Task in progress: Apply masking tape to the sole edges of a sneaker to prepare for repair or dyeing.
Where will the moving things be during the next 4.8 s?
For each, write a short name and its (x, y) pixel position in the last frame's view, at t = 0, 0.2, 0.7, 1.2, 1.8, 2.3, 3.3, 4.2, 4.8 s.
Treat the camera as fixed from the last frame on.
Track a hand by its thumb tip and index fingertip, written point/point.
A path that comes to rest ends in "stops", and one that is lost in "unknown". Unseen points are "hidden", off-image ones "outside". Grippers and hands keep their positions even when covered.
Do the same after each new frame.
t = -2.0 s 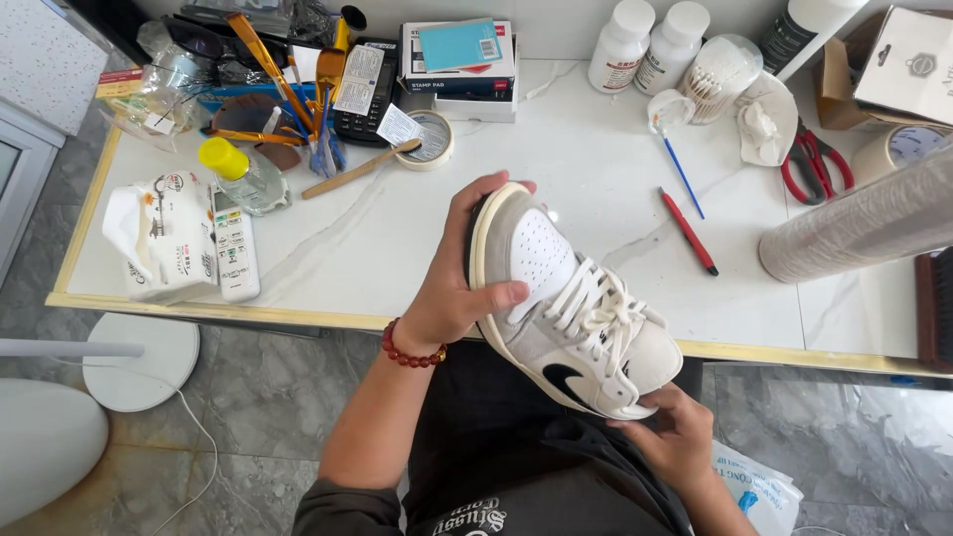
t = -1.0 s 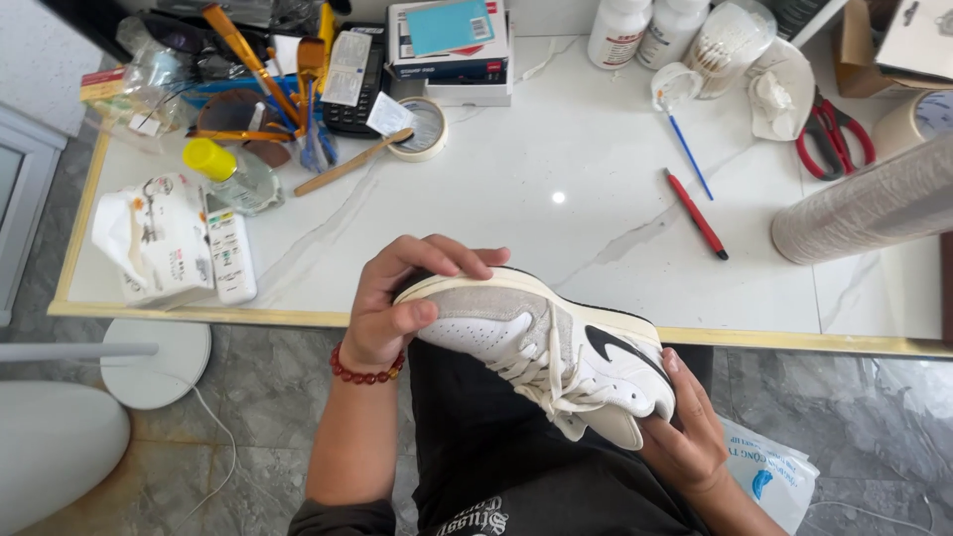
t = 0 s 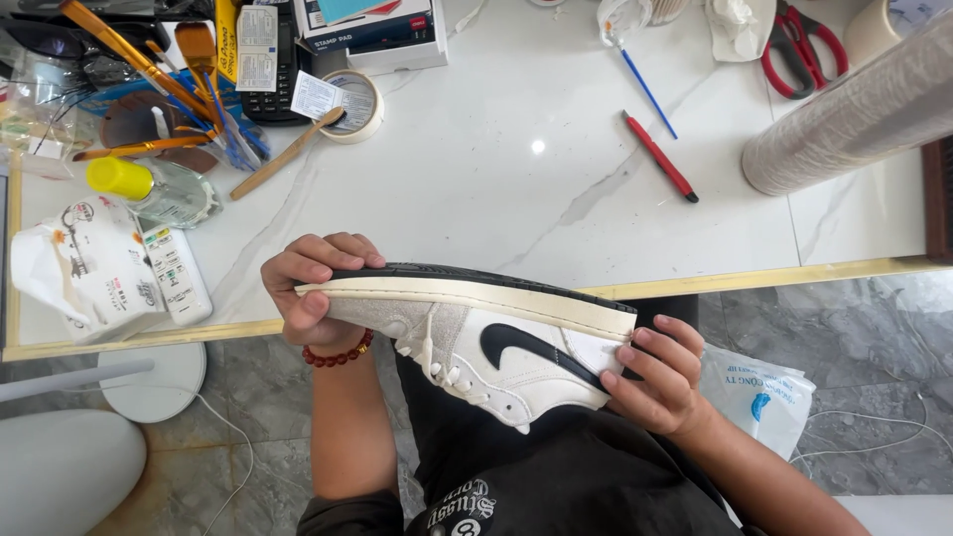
white and grey sneaker: (484, 335) (483, 339) (468, 331) (527, 256) (524, 233) stops
narrow masking tape roll: (348, 106) (348, 106) (348, 106) (348, 106) (348, 106) (362, 99) (308, 92) (295, 104) (331, 231)
bamboo toothbrush: (287, 153) (287, 153) (287, 153) (287, 153) (287, 153) (287, 153) (301, 128) (322, 146) (322, 146)
small white printed packet: (317, 97) (317, 97) (317, 97) (317, 97) (317, 97) (317, 97) (365, 128) (391, 146) (391, 146)
left hand: (319, 290)/(324, 272) (327, 310)/(331, 291) (359, 281)/(371, 250) (384, 224)/(403, 187) (362, 187)/(363, 223) (373, 133)/(370, 116) (298, 111)/(304, 119) (256, 131)/(271, 127) (348, 262)/(338, 253)
right hand: (597, 391)/(603, 377) (596, 363)/(598, 369) (555, 416)/(567, 395) (599, 342)/(624, 310) (536, 334)/(580, 295) (574, 350)/(616, 277) (647, 315)/(631, 297) (655, 312)/(635, 298) (654, 308)/(650, 295)

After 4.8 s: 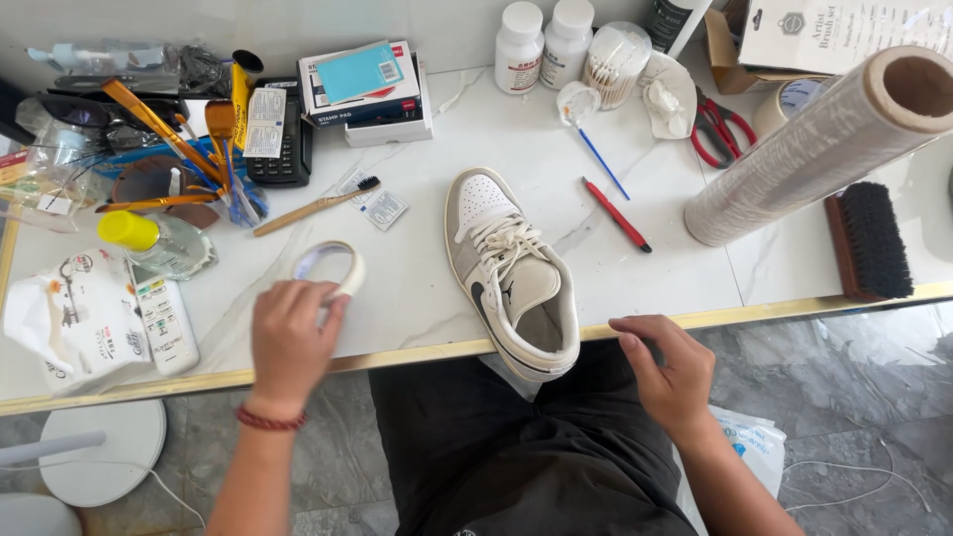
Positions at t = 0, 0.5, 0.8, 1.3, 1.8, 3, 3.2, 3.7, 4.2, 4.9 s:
narrow masking tape roll: (329, 272) (473, 393) (473, 384) (467, 385) (461, 385) (404, 385) (298, 305) (261, 287) (266, 281) (245, 292)
wide masking tape roll: (789, 104) (789, 104) (789, 104) (789, 104) (789, 104) (789, 104) (789, 104) (789, 104) (861, 177) outside
left hand: (345, 300)/(336, 292) (504, 427)/(497, 419) (506, 410)/(504, 395) (513, 418)/(507, 387) (500, 417)/(496, 387) (470, 404)/(449, 385) (351, 337)/(325, 323) (290, 304)/(293, 291) (290, 310)/(277, 292) (449, 342)/(438, 322)
right hand: (622, 332)/(618, 321) (502, 431)/(507, 388) (525, 397)/(527, 381) (524, 391)/(522, 378) (543, 378)/(531, 359) (485, 402)/(468, 383) (510, 403)/(508, 381) (699, 325)/(699, 317) (839, 192)/(896, 148) (901, 354)/(891, 340)

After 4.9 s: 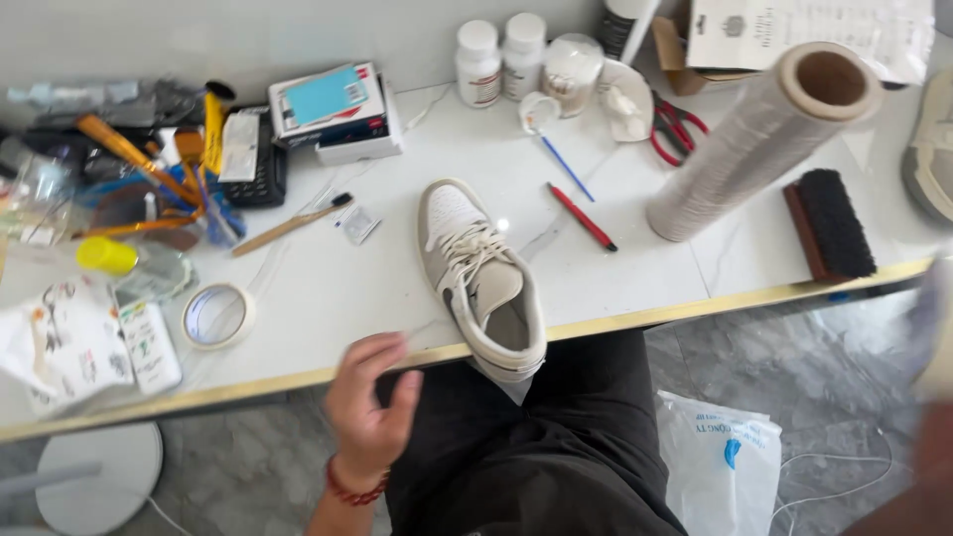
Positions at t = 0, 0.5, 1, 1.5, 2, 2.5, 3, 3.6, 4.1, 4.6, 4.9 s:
white and grey sneaker: (481, 278) (481, 278) (481, 278) (481, 278) (481, 278) (481, 278) (481, 278) (481, 278) (498, 282) (556, 298) (546, 321)
wide masking tape roll: (932, 320) (450, 463) (449, 455) (408, 446) (431, 456) (442, 483) (450, 494) (482, 475) (524, 432) (585, 440) (592, 453)
left hand: (409, 365)/(397, 346) (481, 476)/(435, 440) (455, 462)/(423, 457) (450, 487)/(401, 415) (472, 493)/(434, 387) (444, 451)/(463, 450) (448, 493)/(453, 484) (502, 494)/(501, 451) (440, 222)/(420, 208) (488, 209)/(509, 199) (465, 269)/(500, 206)
right hand: (861, 366)/(852, 352) (504, 458)/(491, 387) (520, 435)/(511, 426) (539, 380)/(527, 361) (505, 335)/(491, 270) (511, 359)/(504, 296) (503, 433)/(472, 409) (564, 517)/(562, 507) (544, 430)/(527, 417) (640, 436)/(630, 431) (638, 461)/(630, 459)

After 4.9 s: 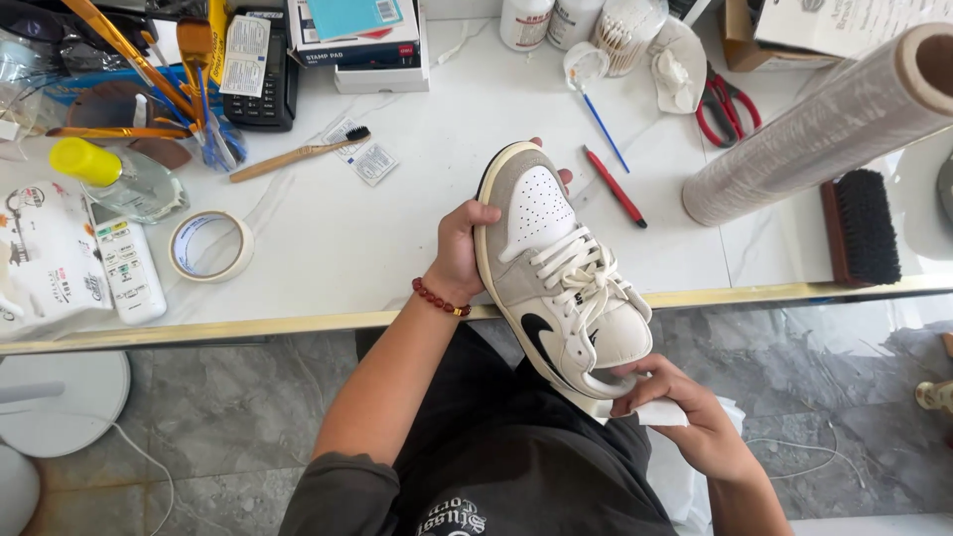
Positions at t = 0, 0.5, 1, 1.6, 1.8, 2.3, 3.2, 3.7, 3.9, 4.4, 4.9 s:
white and grey sneaker: (563, 271) (521, 341) (493, 373) (475, 369) (478, 368) (481, 363) (527, 355) (535, 339) (538, 370) (522, 409) (608, 379)
wide masking tape roll: (596, 406) (622, 469) (517, 470) (507, 465) (537, 459) (538, 458) (550, 452) (544, 469) (539, 469) (550, 468) (566, 455)
left hand: (488, 206)/(528, 140) (490, 364)/(483, 226) (499, 395)/(436, 267) (505, 418)/(466, 319) (503, 419)/(466, 325) (511, 417)/(466, 325) (520, 431)/(470, 394) (532, 460)/(490, 413) (525, 493)/(482, 431) (525, 468)/(492, 444) (561, 424)/(522, 403)
right hand: (641, 417)/(633, 414) (659, 514)/(643, 498) (563, 378)/(554, 362) (532, 358)/(530, 347) (525, 374)/(530, 356) (526, 374)/(527, 358) (525, 388)/(535, 368) (522, 419)/(538, 407) (516, 421)/(537, 414) (513, 414)/(526, 399) (542, 380)/(552, 370)

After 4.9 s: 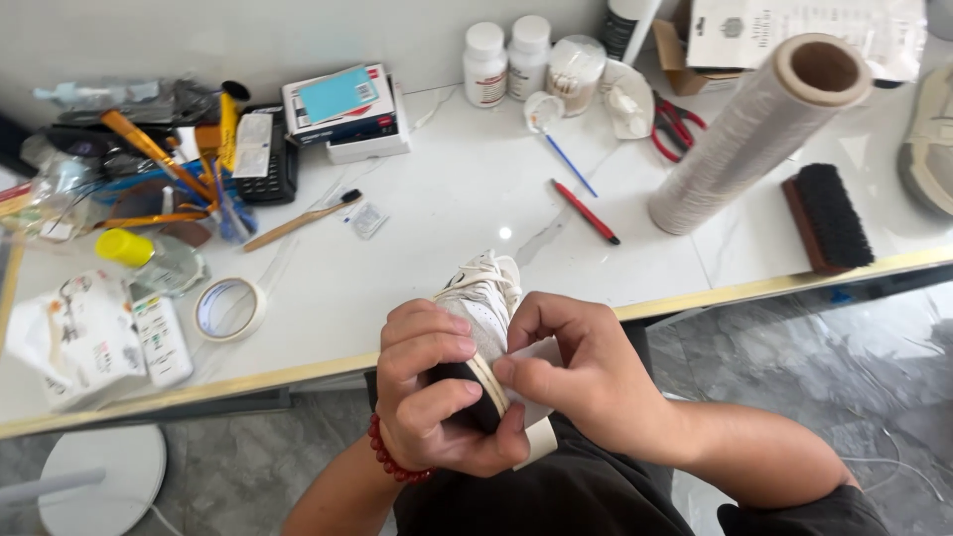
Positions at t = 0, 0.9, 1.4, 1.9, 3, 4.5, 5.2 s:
white and grey sneaker: (479, 320) (483, 315) (487, 304) (491, 295) (487, 251) (483, 252) (461, 223)
wide masking tape roll: (535, 441) (518, 424) (512, 425) (525, 436) (518, 353) (516, 361) (490, 341)
left hand: (518, 406)/(468, 380) (497, 403)/(443, 343) (503, 411)/(445, 344) (508, 424)/(455, 343) (496, 354)/(488, 290) (493, 371)/(464, 290) (445, 287)/(454, 235)
right hand: (506, 373)/(518, 365) (511, 371)/(527, 374) (513, 384)/(528, 381) (519, 384)/(523, 383) (509, 327)/(503, 277) (498, 333)/(511, 244) (476, 296)/(487, 201)

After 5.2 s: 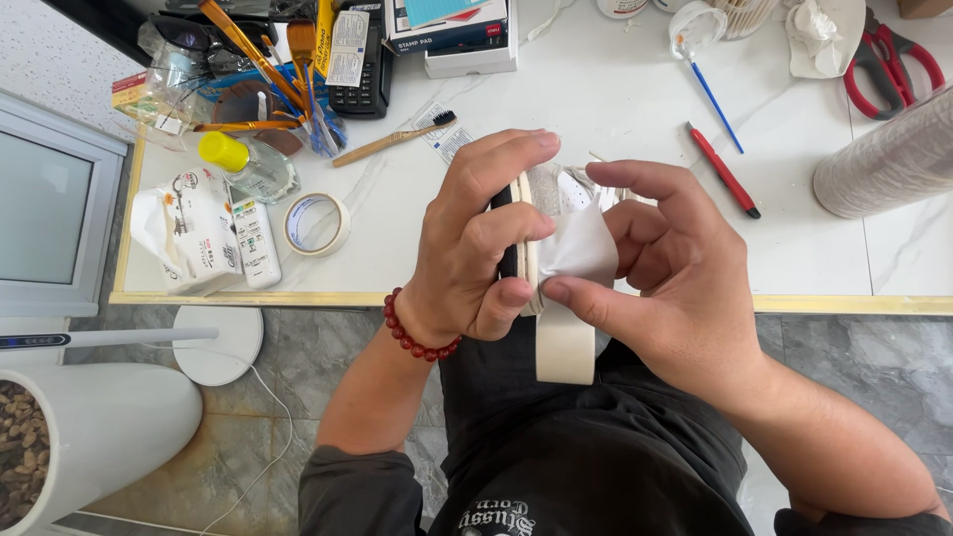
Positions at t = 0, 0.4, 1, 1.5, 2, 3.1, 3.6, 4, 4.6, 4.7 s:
white and grey sneaker: (554, 208) (555, 199) (552, 188) (517, 178) (511, 171) (521, 177) (517, 183) (529, 184) stops
wide masking tape roll: (566, 348) (576, 347) (575, 340) (553, 327) (583, 327) (579, 329) (591, 332) (572, 336) (586, 330) (587, 330)
left hand: (522, 291)/(543, 219) (527, 278)/(551, 212) (532, 266)/(550, 210) (523, 196)/(508, 135) (511, 192)/(510, 130) (533, 202)/(519, 119) (521, 238)/(511, 135) (532, 228)/(526, 141) stops
right hand: (557, 291)/(592, 173) (562, 290)/(597, 170) (557, 281)/(598, 151) (548, 263)/(569, 164) (555, 257)/(571, 167) (556, 251)/(584, 156) (562, 245)/(582, 172) (560, 234)/(554, 228) (559, 240)/(554, 222) (558, 242)/(559, 226)

